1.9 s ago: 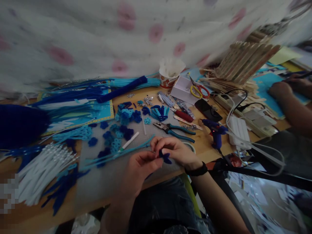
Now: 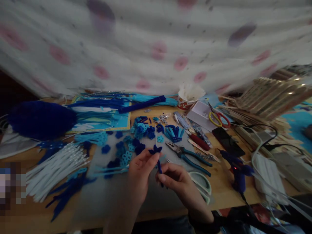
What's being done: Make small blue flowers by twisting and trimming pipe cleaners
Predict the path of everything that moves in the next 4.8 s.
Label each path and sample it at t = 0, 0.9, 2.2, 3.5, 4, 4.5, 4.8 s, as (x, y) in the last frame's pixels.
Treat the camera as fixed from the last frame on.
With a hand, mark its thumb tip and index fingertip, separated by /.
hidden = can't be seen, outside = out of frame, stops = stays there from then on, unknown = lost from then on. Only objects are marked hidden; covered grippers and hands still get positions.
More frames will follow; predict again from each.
dark blue pipe cleaner flower with stem: (157, 158) (143, 171) (156, 142) (161, 141) (156, 147) (154, 154) (154, 154)
light blue pipe cleaner: (122, 168) (122, 168) (122, 168) (126, 173) (92, 167) (39, 157) (60, 152)
left hand: (161, 155)/(160, 157) (142, 167)/(141, 179) (148, 149)/(151, 148) (120, 171)/(128, 173) unknown
right hand: (155, 181)/(158, 182) (146, 195)/(150, 207) (158, 158)/(158, 164) (165, 154)/(165, 159) (159, 158)/(157, 164) (154, 143)/(152, 140) (151, 140)/(151, 138)

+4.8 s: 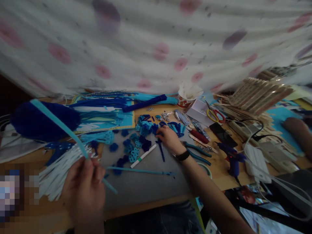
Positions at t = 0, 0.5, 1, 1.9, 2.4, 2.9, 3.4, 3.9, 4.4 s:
light blue pipe cleaner: (82, 148) (90, 148) (98, 153) (145, 155) (152, 154) (158, 171) (156, 174) (184, 152) (196, 146)
left hand: (95, 157)/(89, 157) (101, 160)/(94, 159) (106, 163)/(98, 161) (149, 166)/(142, 161) (153, 164)/(149, 159) (164, 173)/(170, 173) (152, 177)/(155, 177) (169, 171)/(169, 182) (185, 176)/(181, 188)
right hand: (156, 135)/(156, 134) (154, 134)/(155, 129) (157, 127)/(156, 125) (249, 156)/(246, 147) unknown

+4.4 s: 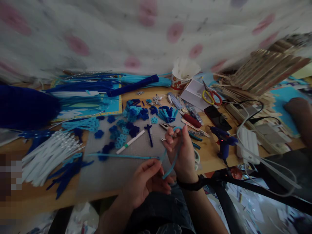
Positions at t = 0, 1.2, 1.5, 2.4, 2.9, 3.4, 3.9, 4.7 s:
light blue pipe cleaner: (180, 130) (189, 124) (192, 122) (212, 120) (209, 121) (205, 119) (209, 121) (208, 120)
left hand: (165, 162)/(162, 173) (153, 158)/(151, 167) (156, 157)/(153, 168) (168, 162)/(163, 158) (168, 162)/(165, 161) (163, 161)/(163, 164) (158, 158)/(165, 165) (161, 159)/(161, 158)
right hand: (185, 120)/(176, 133) (186, 141)/(174, 132) (202, 123)/(180, 131) (212, 129)/(200, 131) (208, 131)/(199, 133) (204, 127)/(199, 129) (208, 131)/(203, 129) (208, 128)/(202, 130)

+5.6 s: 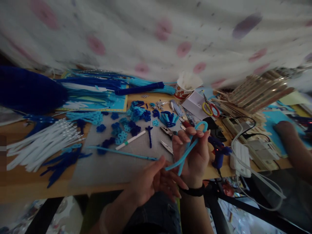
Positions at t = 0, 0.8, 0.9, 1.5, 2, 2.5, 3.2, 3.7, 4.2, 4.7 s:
light blue pipe cleaner: (204, 124) (199, 125) (199, 125) (187, 130) (177, 142) (180, 137) (186, 144) (181, 146) (182, 148) (182, 149)
left hand: (168, 153)/(179, 173) (177, 170)/(171, 169) (177, 170)/(170, 169) (156, 158)/(148, 160) (137, 148)/(131, 147) (138, 146)/(135, 148) (140, 157)/(138, 159) (139, 158)/(137, 160) (141, 159)/(138, 162) (142, 160)/(140, 161)
right hand: (208, 129)/(201, 137) (203, 126)/(195, 142) (204, 127)/(195, 142) (196, 130)/(186, 134) (178, 147)/(173, 144) (180, 140)/(178, 137) (183, 145)/(187, 141) (177, 148)/(181, 142) (176, 150)/(181, 145) (176, 151)/(182, 145)

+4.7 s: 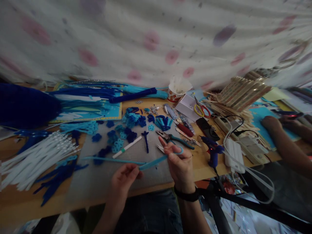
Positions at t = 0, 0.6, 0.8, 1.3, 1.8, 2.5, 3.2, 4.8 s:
light blue pipe cleaner: (176, 152) (171, 155) (169, 156) (163, 152) (153, 158) (146, 157) (153, 161) (152, 163)
left hand: (139, 167)/(138, 168) (162, 159)/(167, 159) (161, 156)/(166, 158) (153, 158)/(160, 161) (147, 160)/(150, 166) (144, 157)/(144, 169) (153, 162)/(150, 175) (150, 170)/(153, 168)
right hand: (170, 155)/(175, 149) (160, 160)/(162, 152) (163, 160)/(159, 152) (158, 158)/(152, 147) (152, 166)/(147, 154) (149, 164)/(146, 150) (150, 162)/(155, 167) (153, 158)/(158, 170)

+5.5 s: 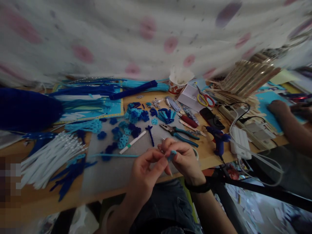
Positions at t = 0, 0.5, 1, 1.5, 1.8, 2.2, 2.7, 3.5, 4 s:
light blue pipe cleaner: (173, 153) (169, 150) (166, 148) (163, 149) (165, 152) (170, 149) (161, 147) (152, 143) (152, 144)
left hand: (169, 155)/(168, 169) (166, 156)/(165, 156) (161, 157)/(157, 157) (161, 158)/(161, 164) (159, 155)/(159, 165) (154, 150)/(158, 158) (159, 151)/(157, 159) (152, 137)/(154, 147) (151, 138)/(152, 148)
right hand: (173, 155)/(167, 156) (168, 149)/(162, 143) (159, 152)/(166, 158) (156, 154)/(164, 157) (155, 162)/(163, 161) (161, 151)/(169, 154) (159, 152)/(164, 155) (150, 148)/(156, 154) (155, 145)/(155, 150)

